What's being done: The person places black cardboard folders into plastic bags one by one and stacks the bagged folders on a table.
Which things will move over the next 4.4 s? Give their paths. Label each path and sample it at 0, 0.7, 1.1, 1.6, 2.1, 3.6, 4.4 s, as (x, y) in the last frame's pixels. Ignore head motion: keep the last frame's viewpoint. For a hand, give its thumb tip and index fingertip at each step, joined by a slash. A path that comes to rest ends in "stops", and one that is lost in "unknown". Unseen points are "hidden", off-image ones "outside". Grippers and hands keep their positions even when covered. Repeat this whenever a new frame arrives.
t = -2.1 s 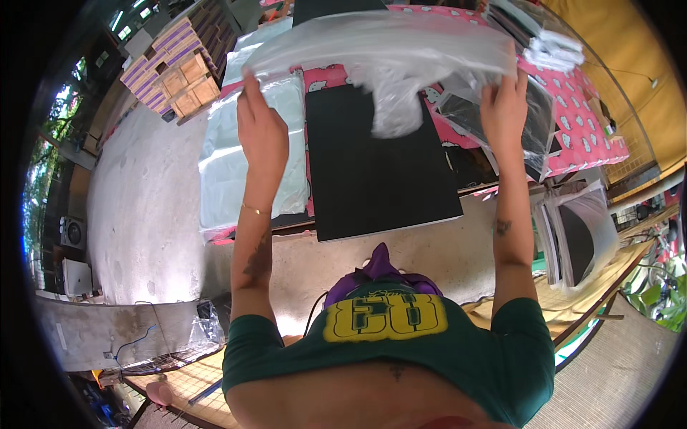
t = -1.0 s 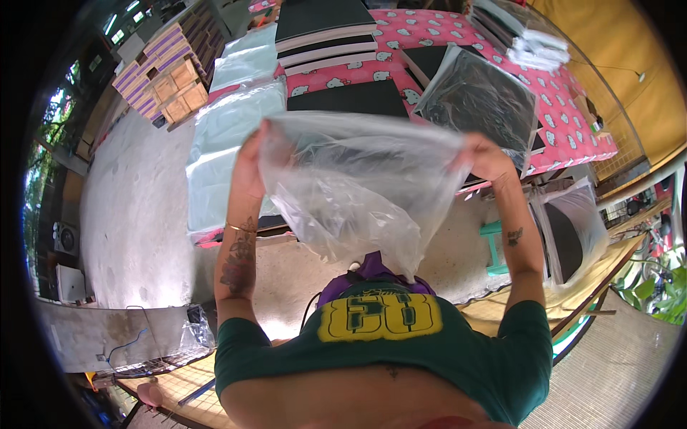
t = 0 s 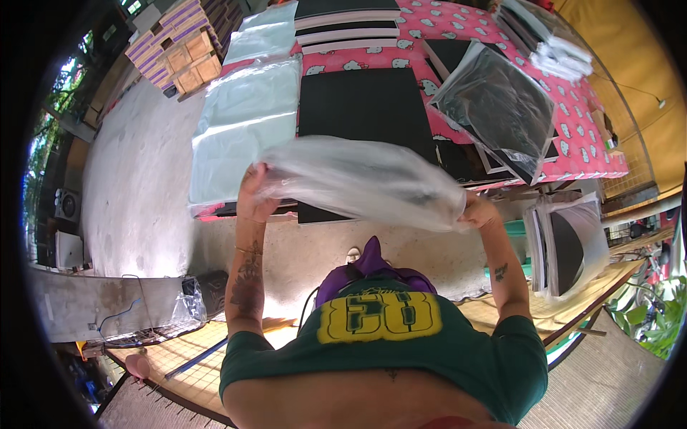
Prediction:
clear plastic bag: (363, 180) (367, 219) (341, 49) (351, 32) (474, 72) (492, 107) (492, 107)
black and white cardboard folder: (363, 118) (363, 118) (345, 66) (353, 38) (474, 75) (492, 107) (492, 107)
clear plastic bag: hidden hidden hidden hidden hidden (337, 147) (350, 168)
left hand: (266, 169)/(276, 157) (294, 234)/(285, 212) (161, 97)/(167, 76) (282, 112)/(287, 111) (405, 101)/(409, 102) (239, 135)/(244, 138) (293, 151)/(298, 148)
right hand: (469, 210)/(451, 188) (446, 215)/(449, 194) (528, 67)/(517, 49) (437, 102)/(432, 99) (523, 149)/(527, 147) (440, 151)/(431, 147) (399, 159)/(388, 156)

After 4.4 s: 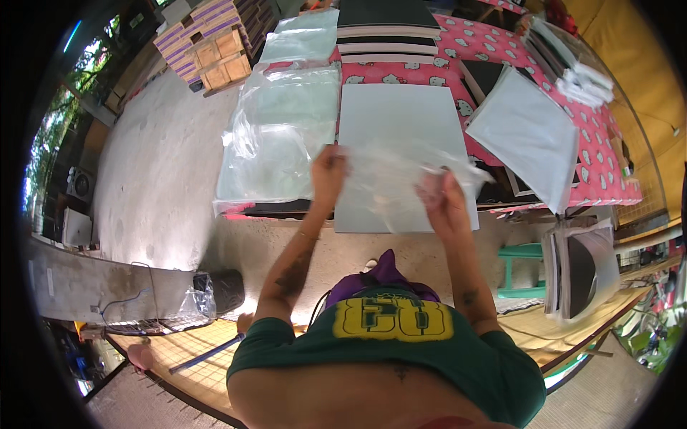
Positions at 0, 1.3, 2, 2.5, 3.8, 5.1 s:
clear plastic bag: (403, 180) (409, 205) (442, 210) (413, 232) (426, 103) (542, 129)
black and white cardboard folder: (401, 145) (401, 145) (401, 145) (401, 145) (419, 107) (538, 131)
left hand: (345, 155)/(350, 153) (308, 199)/(308, 173) (321, 186)/(354, 190) (317, 223)/(321, 212) (248, 101)/(252, 78) (469, 118)/(469, 123)
right hand: (453, 177)/(443, 173) (485, 223)/(491, 217) (523, 220)/(505, 206) (485, 239)/(481, 224) (579, 137)/(572, 111) (557, 201)/(559, 201)

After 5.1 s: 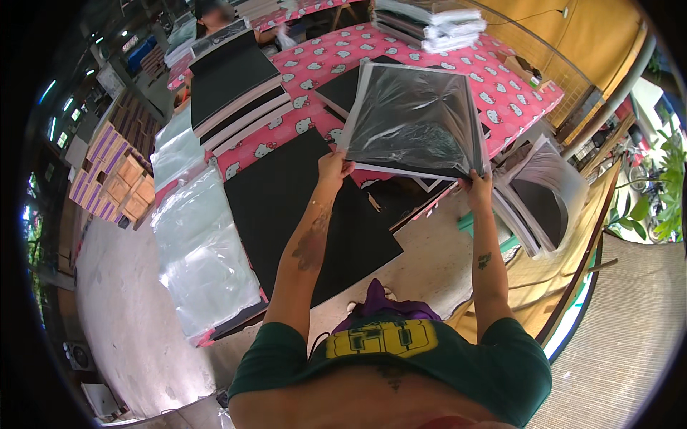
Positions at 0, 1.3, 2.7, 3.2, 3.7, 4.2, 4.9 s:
clear plastic bag: (413, 118) (407, 134) stops
black and white cardboard folder: (413, 120) (407, 134) stops
clear plastic bag: hidden (243, 281) (290, 284) (323, 322) (290, 324) (336, 321) (272, 360)
black and white cardboard folder: (306, 220) (306, 220) (306, 220) (306, 220) (306, 220) (306, 220) (295, 276)
left hand: (342, 151)/(344, 155) (245, 247)/(247, 251) (253, 278)/(254, 267) (270, 323)/(266, 315) (238, 303)/(253, 303) (287, 335)/(281, 322) (186, 340)/(189, 315)
right hand: (473, 168)/(476, 165) (296, 189)/(296, 187) (372, 213)/(379, 200) (409, 191)/(392, 187) (414, 252)/(398, 244) (409, 264)/(404, 248) (459, 221)/(424, 187)

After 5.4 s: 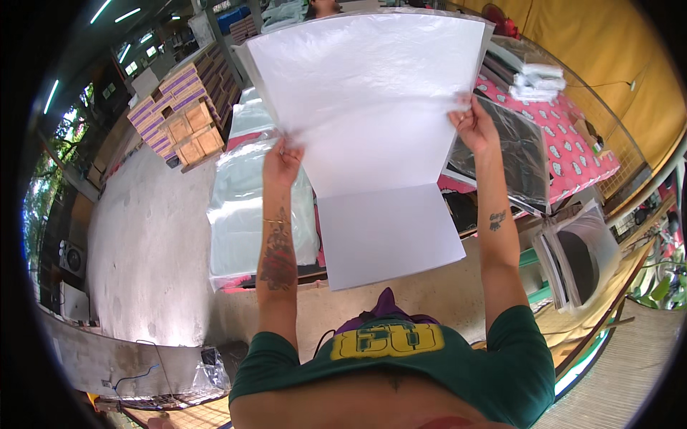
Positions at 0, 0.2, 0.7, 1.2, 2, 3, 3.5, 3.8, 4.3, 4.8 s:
clear plastic bag: (367, 75) (366, 101) (475, 122) (507, 157) (494, 151) stops
black and white cardboard folder: (367, 107) (366, 107) (474, 125) (506, 157) (494, 151) stops
clear plastic bag: hidden hidden hidden hidden (311, 228) (314, 253) (321, 248) (359, 240) (443, 188) (446, 213)
left hand: (285, 138)/(288, 134) (307, 175)/(311, 174) (405, 162)/(406, 163) (424, 180)/(423, 175) (339, 221)/(335, 212) (373, 236)/(369, 237) (379, 243)/(377, 236) (292, 212)/(297, 215) (218, 207)/(218, 204) (405, 207)/(423, 196)
right hand: (475, 102)/(468, 99) (456, 150)/(451, 149) (523, 198)/(521, 198) (556, 210)/(554, 209) (353, 245)/(344, 234) (402, 234)/(395, 233) (395, 237)/(390, 239) (452, 224)/(446, 223) (515, 184)/(518, 170) (481, 205)/(486, 184)

